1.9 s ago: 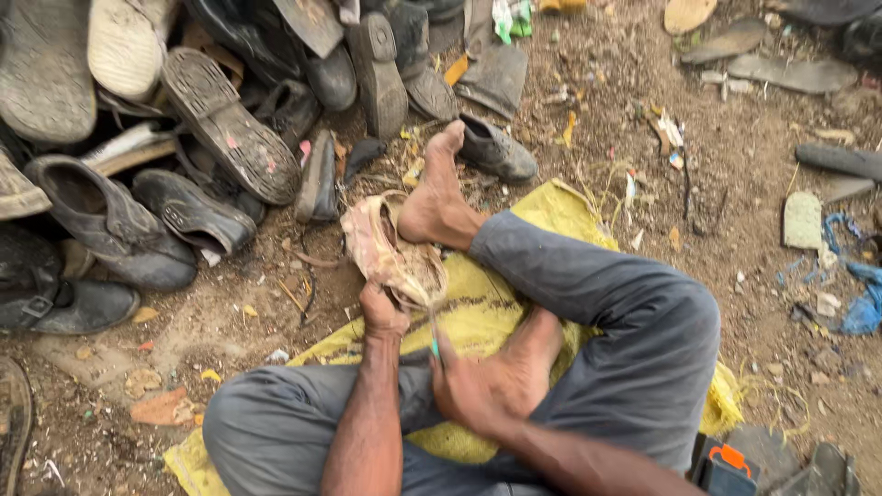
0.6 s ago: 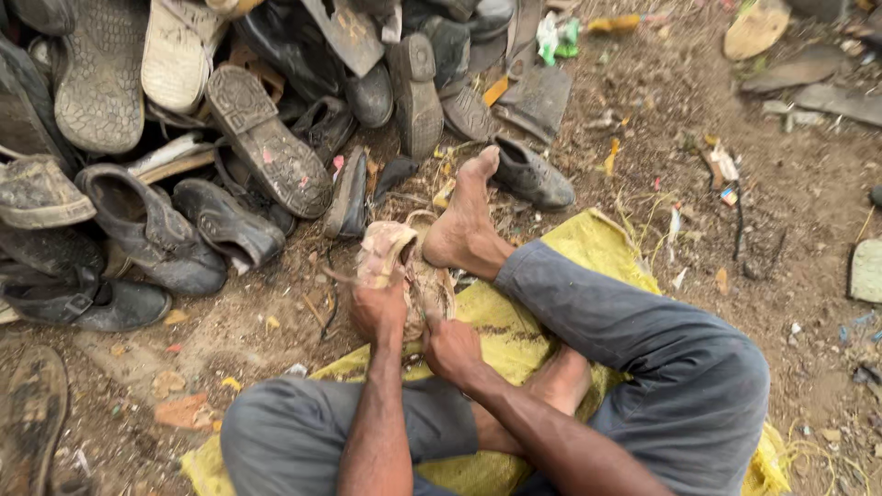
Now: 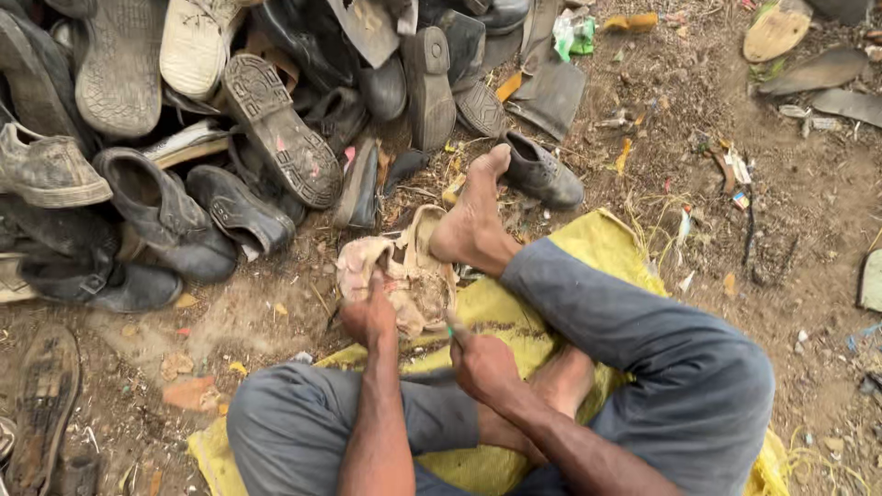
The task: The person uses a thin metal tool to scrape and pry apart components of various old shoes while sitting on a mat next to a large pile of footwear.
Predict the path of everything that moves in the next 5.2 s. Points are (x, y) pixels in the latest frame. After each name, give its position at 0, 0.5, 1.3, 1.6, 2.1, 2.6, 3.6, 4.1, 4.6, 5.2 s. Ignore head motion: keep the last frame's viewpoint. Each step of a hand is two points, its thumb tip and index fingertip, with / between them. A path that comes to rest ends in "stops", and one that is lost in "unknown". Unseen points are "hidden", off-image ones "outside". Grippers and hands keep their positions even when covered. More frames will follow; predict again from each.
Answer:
knife with teal handle: (451, 328) (432, 315) (424, 317) (421, 301) (400, 313) (455, 367) (470, 312) (445, 323) (435, 317) (466, 314)
pink and beige shoe (upper): (386, 278) (385, 281) (366, 287) (335, 288) (335, 296) (158, 384) hidden hidden hidden hidden
beige shoe sole: (430, 265) (430, 265) (430, 265) (430, 265) (430, 265) (430, 265) (359, 302) hidden hidden hidden
dusty black lace-up shoe (upper): (167, 216) (167, 216) (167, 216) (167, 216) (167, 216) (167, 216) (167, 216) (167, 216) (170, 271) (369, 291)
left hand: (376, 274)/(352, 303) (381, 284)/(361, 303) (359, 299)/(347, 309) (344, 298)/(323, 310) (336, 306)/(316, 311) (154, 370)/(141, 386) (332, 326)/(337, 324) (146, 255)/(130, 221) (178, 283)/(164, 287) (356, 328)/(356, 320)
right hand: (456, 344)/(453, 317) (433, 331)/(423, 299) (442, 336)/(429, 317) (442, 312)/(438, 303) (406, 328)/(410, 314) (476, 381)/(473, 376) (481, 337)/(476, 311) (454, 341)/(451, 313) (443, 334)/(443, 310) (481, 330)/(478, 332)

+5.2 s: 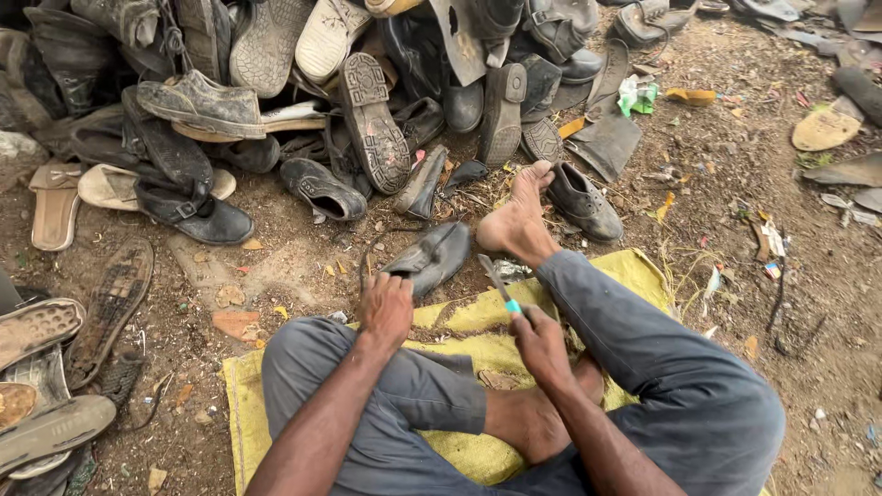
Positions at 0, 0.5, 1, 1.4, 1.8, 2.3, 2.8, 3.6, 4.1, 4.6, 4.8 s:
knife with teal handle: (506, 296) (461, 291) (456, 294) (456, 304) (456, 306) (454, 305) (467, 318) (486, 331) (481, 356) (521, 316) (505, 311)
dusty black lace-up shoe (upper): (420, 263) (439, 249) (439, 247) (439, 249) (437, 249) (447, 255) (460, 249) (472, 260) (483, 261) (474, 261) (474, 266)
left hand: (404, 290)/(405, 284) (435, 283)/(429, 292) (431, 281)/(426, 287) (429, 279)/(426, 288) (432, 277)/(425, 279) (446, 292)/(438, 296) (472, 291)/(463, 296) (494, 274)/(495, 276) (484, 256)/(490, 256) (473, 310)/(460, 330) (468, 308)/(456, 325)
right hand: (516, 312)/(513, 315) (471, 305)/(475, 300) (469, 317)/(472, 314) (464, 322)/(468, 316) (460, 324)/(466, 324) (452, 308)/(454, 324) (466, 326)/(470, 337) (482, 333)/(485, 341) (473, 368)/(475, 372) (520, 330)/(525, 329) (506, 322)/(511, 318)

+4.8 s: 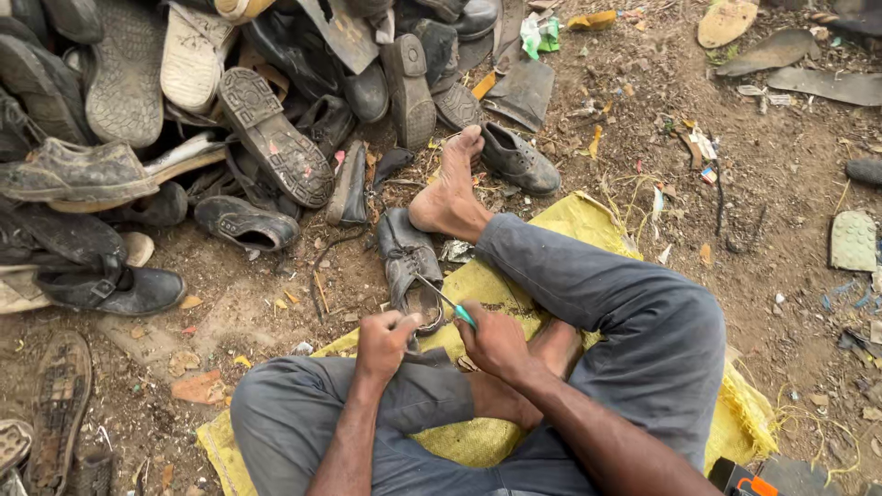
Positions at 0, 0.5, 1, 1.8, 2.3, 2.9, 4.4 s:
brown insole: hidden hidden hidden (399, 304) (348, 205) hidden (367, 158)
left hand: (413, 315)/(407, 336) (437, 337)/(429, 337) (420, 323)/(409, 308) (404, 324)/(400, 331) (317, 146)/(297, 142) (418, 312)/(415, 311) (475, 271)/(461, 260)
right hand: (456, 318)/(461, 310) (473, 330)/(473, 313) (466, 332)/(466, 328) (455, 326)/(463, 335) (455, 321)/(460, 326) (476, 309)/(477, 313) (469, 316)/(468, 320)

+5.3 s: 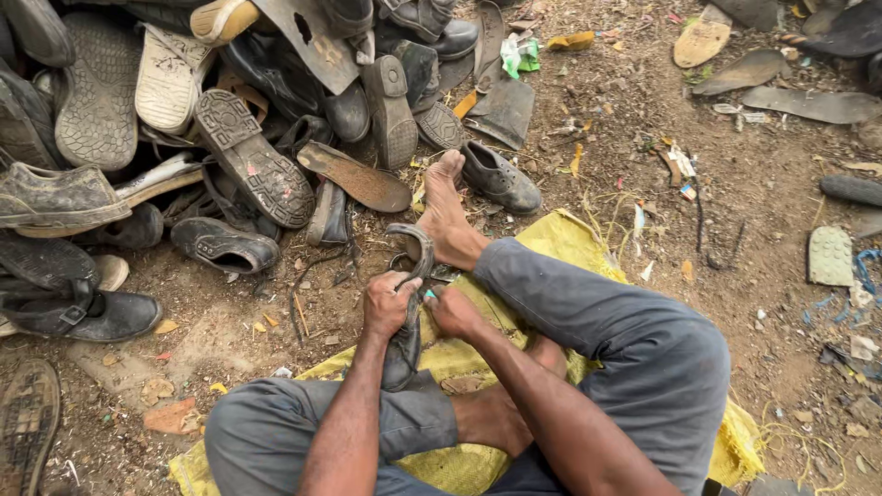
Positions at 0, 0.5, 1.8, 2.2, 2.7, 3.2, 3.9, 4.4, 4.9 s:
knife with teal handle: (427, 292) (427, 310) (446, 341) (454, 384) (433, 390) (448, 349) (418, 296) (423, 334) (436, 348)
dusty black lace-up shoe (upper): (404, 310) (400, 309) (391, 287) (396, 282) (388, 290) (368, 309) (371, 308) (353, 307) (348, 320)
left hand: (417, 280)/(414, 281) (408, 275)/(407, 275) (418, 299)/(367, 272) (419, 299)/(368, 272) (396, 293)/(373, 282) (371, 305)/(364, 309) (375, 306)/(357, 315) (363, 312)/(347, 320) (349, 317)/(338, 330)
right hand: (425, 298)/(432, 302) (428, 318)/(439, 326) (442, 345)/(448, 351) (454, 395)/(466, 398) (433, 403)/(436, 419) (452, 365)/(452, 357) (440, 315)/(416, 290) (436, 342)/(441, 348) (464, 361)/(450, 352)

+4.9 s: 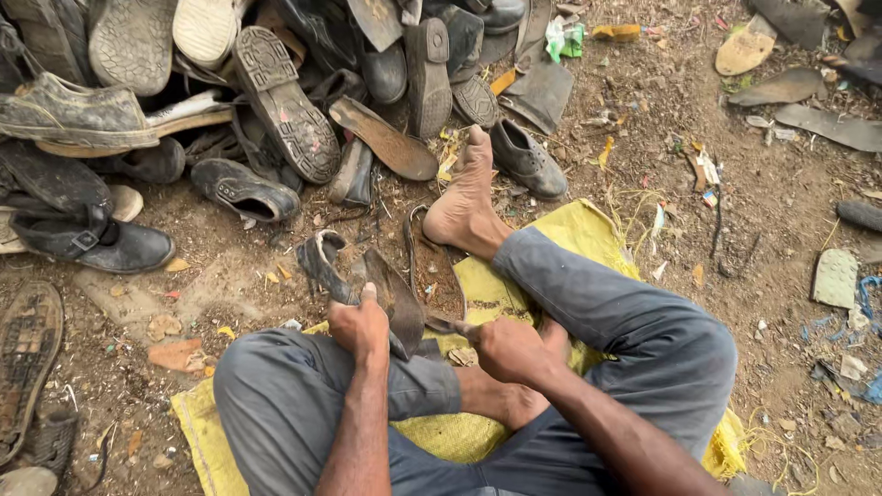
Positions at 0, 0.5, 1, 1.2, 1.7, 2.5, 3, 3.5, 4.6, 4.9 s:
knife with teal handle: (455, 327) (473, 337) (500, 291) (489, 287) (500, 296) (496, 300) (473, 304) (467, 309) (442, 295) (402, 262)
dusty black lace-up shoe (upper): (365, 289) (255, 291) hidden hidden hidden hidden hidden hidden hidden hidden
dark shoe sole with brown inside: (436, 271) (436, 271) (436, 271) (435, 269) (365, 262) (193, 241) hidden hidden hidden hidden
black buckle-strap shoe: (95, 241) (95, 241) (95, 241) (95, 241) (95, 241) (95, 241) (95, 241) (95, 241) (383, 254) (388, 256)
left hand: (370, 286)/(357, 298) (262, 282)/(256, 305) (421, 200)/(425, 200) (426, 311)/(432, 318) (342, 297)/(352, 297) (216, 294)/(163, 271) outside (25, 255)/outside (386, 268)/(379, 261) (398, 276)/(385, 269)
right hand: (482, 342)/(467, 332) (491, 355)/(474, 342) (509, 317)/(507, 291) (500, 310)/(497, 284) (508, 315)/(503, 290) (503, 311)/(498, 291) (482, 318)/(474, 301) (468, 314)/(465, 297) (453, 312)/(449, 293) (419, 288)/(410, 264)

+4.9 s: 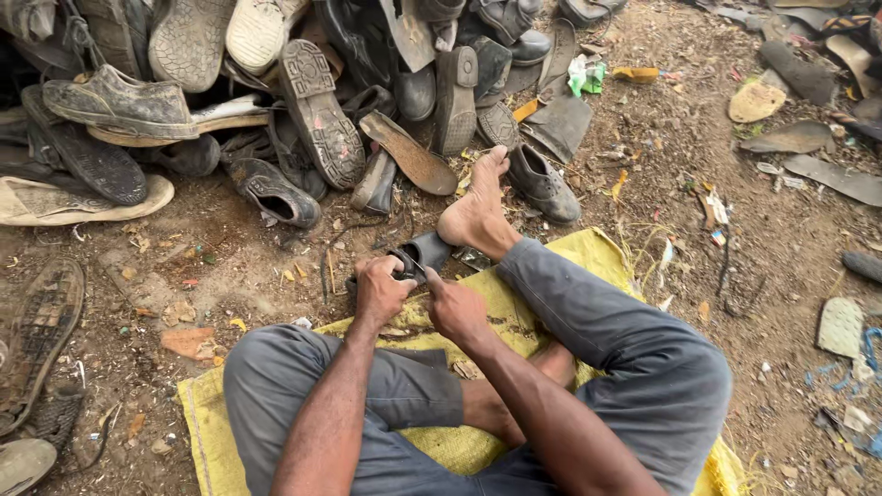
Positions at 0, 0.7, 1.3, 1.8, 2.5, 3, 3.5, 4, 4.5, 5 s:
knife with teal handle: (420, 269) (431, 303) (413, 301) (410, 337) (448, 327) (464, 340) (456, 335) (456, 339) (492, 319) (474, 310)
black buckle-strap shoe: (405, 263) (406, 262) (414, 265) (414, 268) (436, 262) (454, 261) (459, 262) (462, 263) (454, 263) (446, 261)
left hand: (415, 282)/(403, 274) (410, 276)/(399, 269) (408, 271)/(399, 269) (402, 263)/(397, 263) (450, 289)/(432, 294) (469, 284)/(457, 295) (472, 273)/(469, 284) (455, 307)/(466, 292) (501, 303)/(487, 299) (492, 290)/(494, 282)
right hand: (435, 295)/(428, 271) (440, 312)/(434, 299) (414, 304)/(416, 288) (413, 347)/(408, 326) (448, 330)/(447, 334) (465, 347)/(470, 348) (453, 338)/(458, 338) (449, 345)/(451, 352) (490, 320)/(485, 335) (465, 316)/(464, 333)

